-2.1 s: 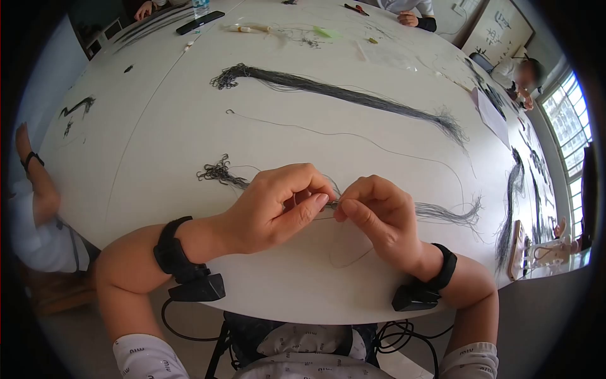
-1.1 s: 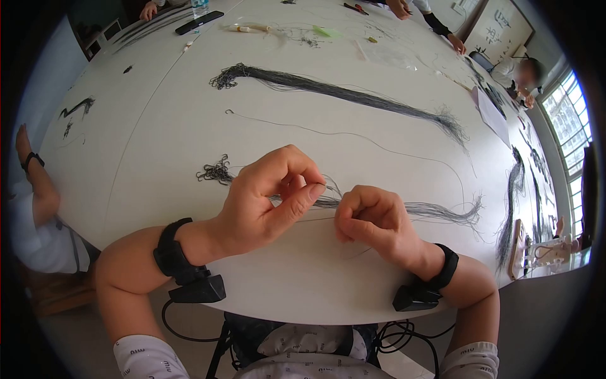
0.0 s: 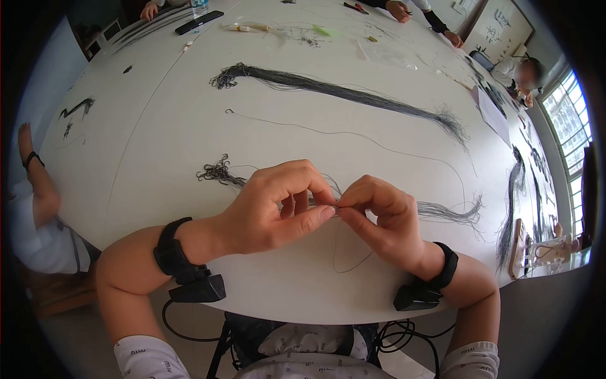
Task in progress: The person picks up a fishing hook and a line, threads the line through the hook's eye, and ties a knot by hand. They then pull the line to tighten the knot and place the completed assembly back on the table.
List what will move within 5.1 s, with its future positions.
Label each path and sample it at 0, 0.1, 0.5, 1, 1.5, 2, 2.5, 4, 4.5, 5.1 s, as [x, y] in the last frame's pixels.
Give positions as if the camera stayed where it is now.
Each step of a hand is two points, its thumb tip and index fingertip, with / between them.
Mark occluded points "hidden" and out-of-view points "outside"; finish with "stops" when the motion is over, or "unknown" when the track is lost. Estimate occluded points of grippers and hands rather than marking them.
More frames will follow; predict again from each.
fishing hook with thin line: [337, 208] [336, 209] [337, 214] [323, 134] [342, 118] [346, 132] [339, 130] [323, 127] stops
fishing hook with thin line: hidden hidden hidden hidden hidden hidden hidden hidden [231, 160] [233, 142]
left hand: [322, 212]/[325, 204] [322, 217]/[324, 210] [315, 213]/[325, 212] [260, 118]/[254, 116] [228, 110]/[226, 109] [227, 112]/[224, 111] [222, 109]/[222, 110] [218, 158]/[226, 150] [220, 162]/[222, 153] [223, 139]/[223, 135]
right hand: [343, 211]/[341, 209] [344, 213]/[342, 207] [351, 207]/[349, 189] [398, 165]/[383, 179] [465, 131]/[463, 141] [473, 156]/[479, 158] [447, 173]/[449, 158] [394, 157]/[403, 159] [380, 157]/[389, 163] [381, 154]/[389, 162]

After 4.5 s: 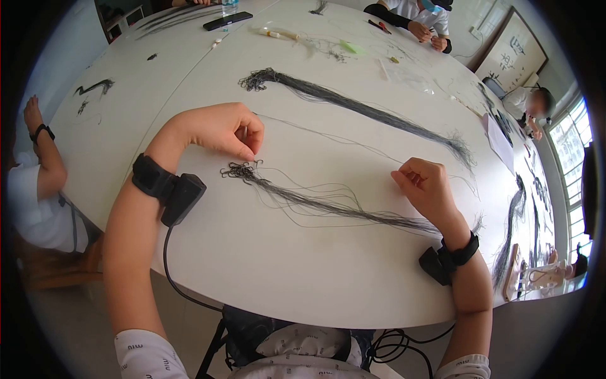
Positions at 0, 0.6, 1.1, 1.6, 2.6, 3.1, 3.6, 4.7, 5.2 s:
fishing hook with thin line: [258, 162] [263, 145] [266, 149] [280, 155] [282, 148] [289, 140] [304, 125] [464, 189] hidden
left hand: [247, 162]/[249, 154] [254, 140]/[255, 137] [263, 145]/[261, 144] [273, 158]/[269, 154] [275, 156]/[290, 135] [278, 143]/[276, 141] [247, 149]/[245, 143] [261, 183]/[263, 176] [263, 182]/[263, 175]
right hand: [397, 175]/[404, 181] [398, 172]/[404, 180] [394, 174]/[399, 182] [304, 166]/[298, 167] [292, 158]/[293, 159] [298, 143]/[297, 146] [314, 125]/[310, 131] unknown

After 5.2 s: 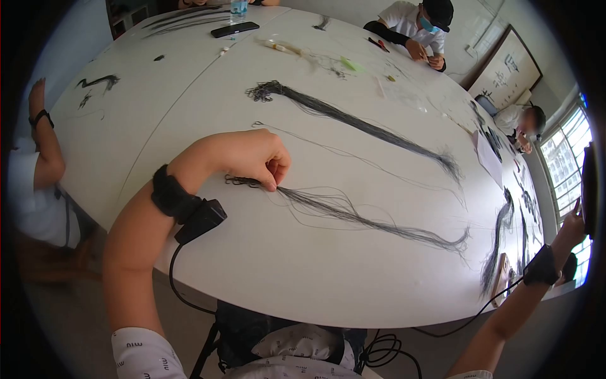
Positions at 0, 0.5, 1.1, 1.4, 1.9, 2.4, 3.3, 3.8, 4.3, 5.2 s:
fishing hook with thin line: hidden hidden [345, 211] [339, 225] [354, 189] [348, 194] [351, 188] [350, 197] [349, 208] [348, 211]
loose bundle of hooks and lines: [341, 214] [343, 214] [331, 209] [330, 224] [350, 224] stops
left hand: [270, 190]/[271, 184] [269, 190]/[270, 182] [277, 177]/[275, 165] [266, 171]/[262, 165] [312, 226]/[320, 208] [340, 199]/[346, 186] [336, 190]/[337, 190] [341, 199]/[341, 197] [341, 210]/[341, 209] [338, 215]/[340, 209]
right hand: [574, 193]/[579, 183] [513, 169]/[507, 165] [352, 217]/[352, 214] [349, 223]/[345, 222] [360, 193]/[358, 194] [353, 199]/[353, 195] [367, 193]/[367, 194] [355, 207]/[362, 188] [355, 215]/[358, 212] [355, 219]/[357, 211]

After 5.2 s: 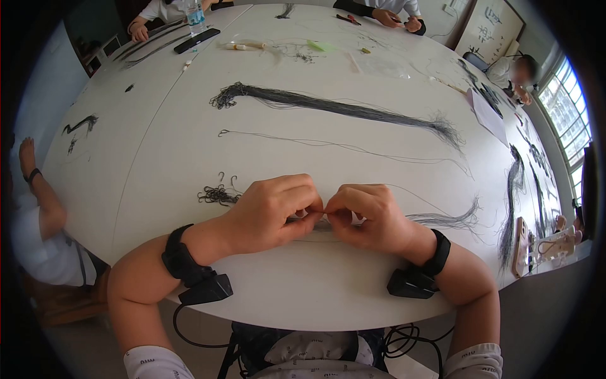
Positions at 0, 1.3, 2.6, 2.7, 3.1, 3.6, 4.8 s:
fishing hook with thin line: [324, 212] [324, 196] [324, 198] [323, 197] [320, 187] [311, 177] [324, 193]
left hand: [314, 218]/[313, 212] [309, 202]/[304, 199] [316, 195]/[318, 193] [313, 191]/[317, 192] [303, 175]/[305, 179] [282, 167]/[286, 165] [309, 190]/[316, 188]
right hand: [334, 219]/[333, 211] [346, 191]/[341, 194] [331, 197]/[329, 204] [328, 200]/[328, 204] [334, 198]/[331, 201] [337, 191]/[338, 195] [332, 204]/[324, 195]

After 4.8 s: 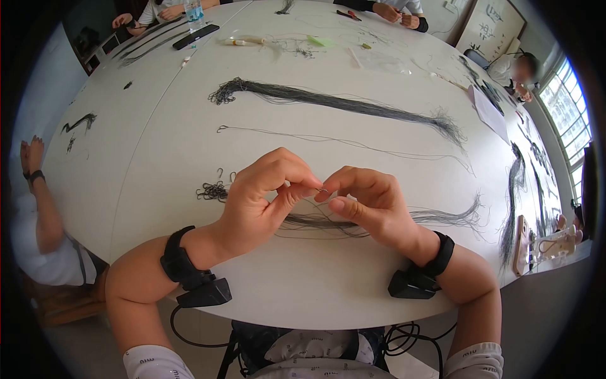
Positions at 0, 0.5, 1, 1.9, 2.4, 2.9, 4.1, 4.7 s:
fishing hook with thin line: [323, 191] [321, 192] [326, 199] [326, 196] [327, 191] [322, 194] [318, 173] [325, 196]
left hand: [308, 188]/[315, 186] [305, 184]/[314, 185] [320, 202]/[323, 197] [317, 201]/[320, 195] [310, 200]/[315, 194] [311, 198]/[315, 194] [299, 178]/[297, 177] [312, 202]/[318, 199]
right hand: [331, 203]/[323, 193] [334, 205]/[326, 201] [330, 203]/[327, 202] [335, 200]/[334, 198] [346, 190]/[345, 185] [334, 202]/[333, 193] [346, 185]/[344, 185] [333, 203]/[333, 193]

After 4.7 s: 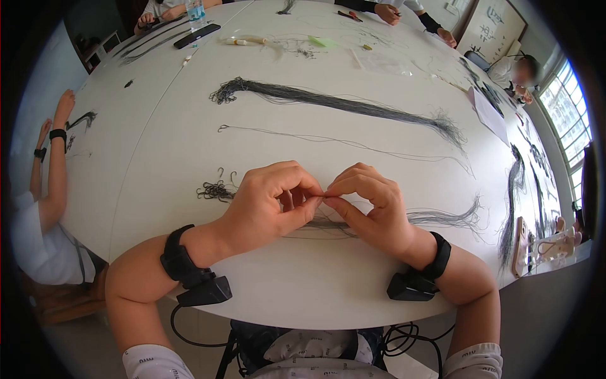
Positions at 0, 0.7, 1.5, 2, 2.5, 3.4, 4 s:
fishing hook with thin line: [324, 197] [329, 201] [327, 194] [320, 185] [309, 161] [327, 195] [320, 184]
left hand: [311, 202]/[317, 200] [319, 206]/[327, 199] [312, 189]/[318, 191] [302, 174]/[307, 175] [277, 143]/[276, 143] [313, 186]/[320, 186] [303, 175]/[308, 174]
right hand: [331, 204]/[332, 194] [336, 201]/[335, 209] [337, 198]/[334, 205] [335, 200]/[333, 203] [344, 193]/[343, 197] [332, 203]/[331, 203] [343, 208]/[341, 205]

